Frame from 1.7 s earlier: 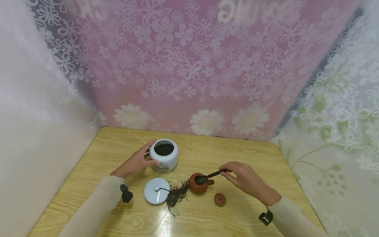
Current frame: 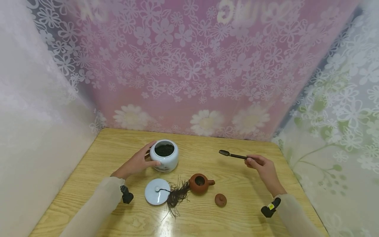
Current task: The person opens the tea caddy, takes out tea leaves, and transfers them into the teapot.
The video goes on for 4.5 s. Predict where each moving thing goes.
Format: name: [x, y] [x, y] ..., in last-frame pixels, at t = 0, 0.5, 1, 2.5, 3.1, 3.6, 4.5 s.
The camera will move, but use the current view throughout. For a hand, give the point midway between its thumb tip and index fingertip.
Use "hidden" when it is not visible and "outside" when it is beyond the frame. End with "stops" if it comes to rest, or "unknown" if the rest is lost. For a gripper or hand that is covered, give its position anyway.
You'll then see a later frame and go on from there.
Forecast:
dark wooden tea scoop: [236, 156] [236, 158] [237, 160] [235, 164] stops
right hand: [250, 157] [250, 158] [250, 161] [247, 171] [247, 166] [237, 169] [222, 195]

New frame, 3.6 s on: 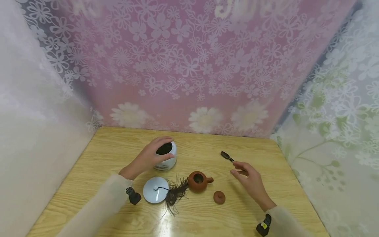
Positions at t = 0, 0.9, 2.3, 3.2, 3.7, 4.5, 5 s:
small brown clay teapot lid: [219, 197] [219, 196] [204, 176] [198, 178] stops
left hand: [179, 147] [202, 177] [200, 178] [200, 178] [200, 178] [184, 146] [170, 145]
right hand: [236, 167] [221, 192] [207, 172] [200, 175] [200, 175] [184, 166] [163, 179]

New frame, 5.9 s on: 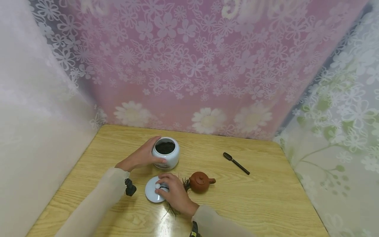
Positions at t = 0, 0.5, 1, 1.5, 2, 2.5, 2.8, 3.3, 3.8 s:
white ceramic caddy lid with dark tassel: [158, 189] [164, 177] [175, 153] [177, 137] [170, 136] [166, 142] [166, 143] stops
right hand: [160, 186] [168, 173] [182, 149] [184, 133] [178, 133] [174, 138] [171, 140] [169, 141] [163, 141]

